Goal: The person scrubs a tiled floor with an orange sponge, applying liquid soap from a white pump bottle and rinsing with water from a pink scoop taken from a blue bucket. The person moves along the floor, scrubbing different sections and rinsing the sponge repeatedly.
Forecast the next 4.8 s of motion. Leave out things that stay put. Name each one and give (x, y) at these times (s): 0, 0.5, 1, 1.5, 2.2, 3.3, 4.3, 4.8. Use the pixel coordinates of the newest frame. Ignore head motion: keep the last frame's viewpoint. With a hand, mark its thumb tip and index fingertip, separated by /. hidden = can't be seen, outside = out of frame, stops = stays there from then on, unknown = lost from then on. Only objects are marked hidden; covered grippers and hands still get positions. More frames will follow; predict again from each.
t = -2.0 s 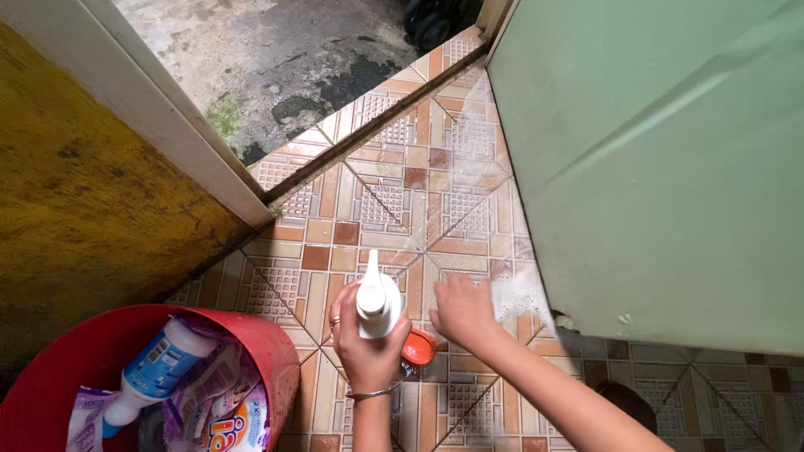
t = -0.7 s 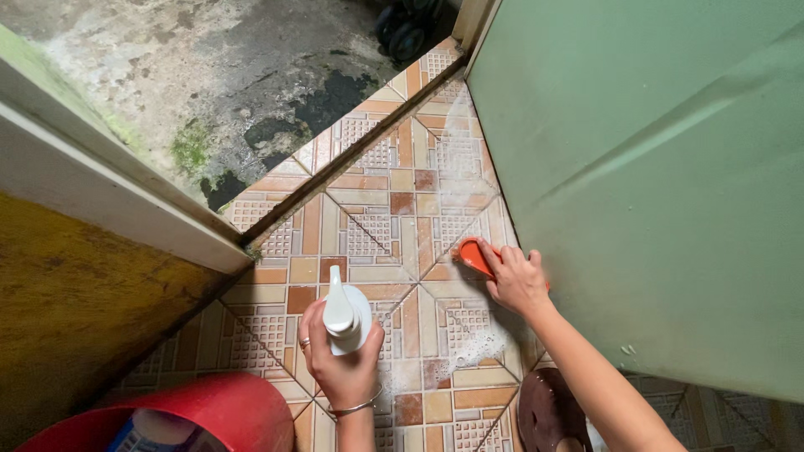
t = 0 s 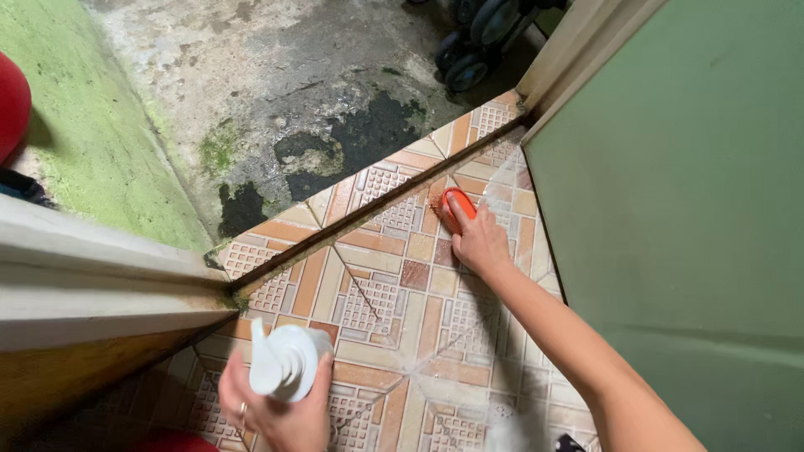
white pump bottle: (291, 362) (291, 342) stops
orange scrub brush: (461, 211) (481, 187) (512, 190) (518, 197) (442, 239) (449, 287) (440, 319) (381, 374)
left hand: (324, 364)/(264, 351) (422, 322)/(410, 306) (423, 303)/(411, 285) (434, 296)/(416, 272) (427, 296)/(409, 275) (403, 314)/(394, 296) (397, 336)/(391, 319) (337, 353)/(272, 358)
right hand: (456, 237)/(449, 197) (469, 218)/(471, 178) (488, 223)/(501, 190) (497, 230)/(509, 196) (439, 265)/(437, 234) (457, 318)/(444, 285) (453, 332)/(434, 305) (386, 372)/(366, 359)

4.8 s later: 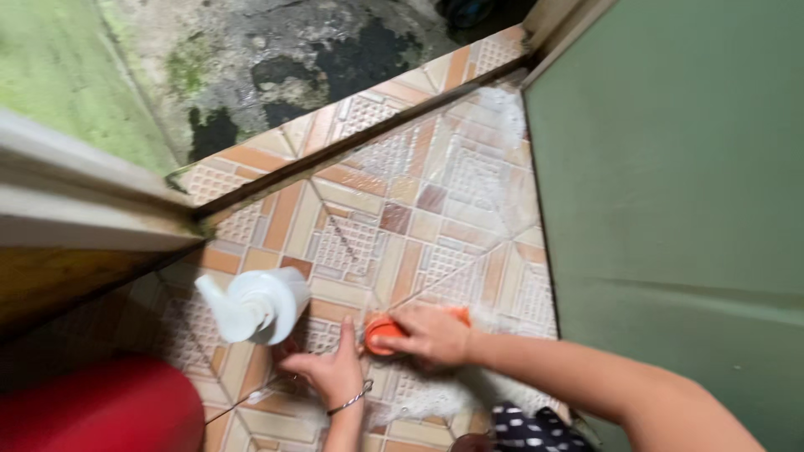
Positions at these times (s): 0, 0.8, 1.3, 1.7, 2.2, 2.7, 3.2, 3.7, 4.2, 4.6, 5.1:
white pump bottle: (266, 305) (273, 327) (277, 315) (251, 317) (170, 281) (120, 192) (160, 129) (186, 138) (195, 141) (202, 165) (243, 214)
orange scrub brush: (400, 333) (446, 198) (389, 241) (457, 148) (443, 131) (386, 131) (430, 174) (311, 221) (297, 252) (423, 201) (433, 225)
left hand: (346, 317)/(278, 329) (320, 320)/(248, 313) (326, 313)/(255, 309) (308, 315)/(239, 306) (257, 291)/(176, 275) (225, 220)/(136, 196) (252, 177)/(177, 130) (265, 180)/(197, 124) (270, 184)/(207, 132) (273, 205)/(213, 152) (300, 241)/(245, 194)
right hand: (399, 329)/(377, 319) (449, 229)/(441, 198) (402, 259)/(384, 243) (429, 175)/(447, 148) (417, 150)/(413, 112) (377, 163)/(377, 124) (412, 203)/(415, 168) (291, 248)/(289, 217) (290, 270)/(281, 244) (400, 236)/(404, 207) (414, 264)/(416, 238)

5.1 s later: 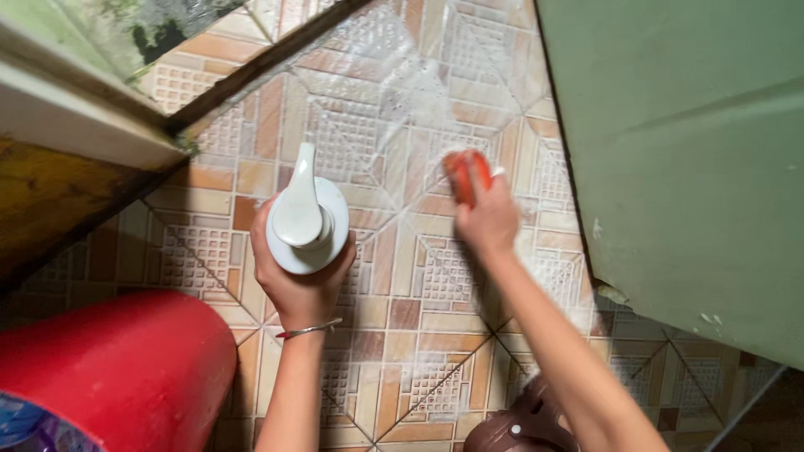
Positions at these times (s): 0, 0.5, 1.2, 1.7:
white pump bottle: (308, 225) (341, 239) (352, 232) (360, 234)
orange scrub brush: (469, 178) (487, 181) (433, 324) (444, 288)
left hand: (352, 234)/(278, 198) (380, 245)/(312, 212) (389, 241)/(323, 205) (393, 246)/(327, 210)
right hand: (458, 225)/(453, 196) (479, 223)/(468, 198) (435, 322)/(411, 305) (443, 289)/(425, 270)

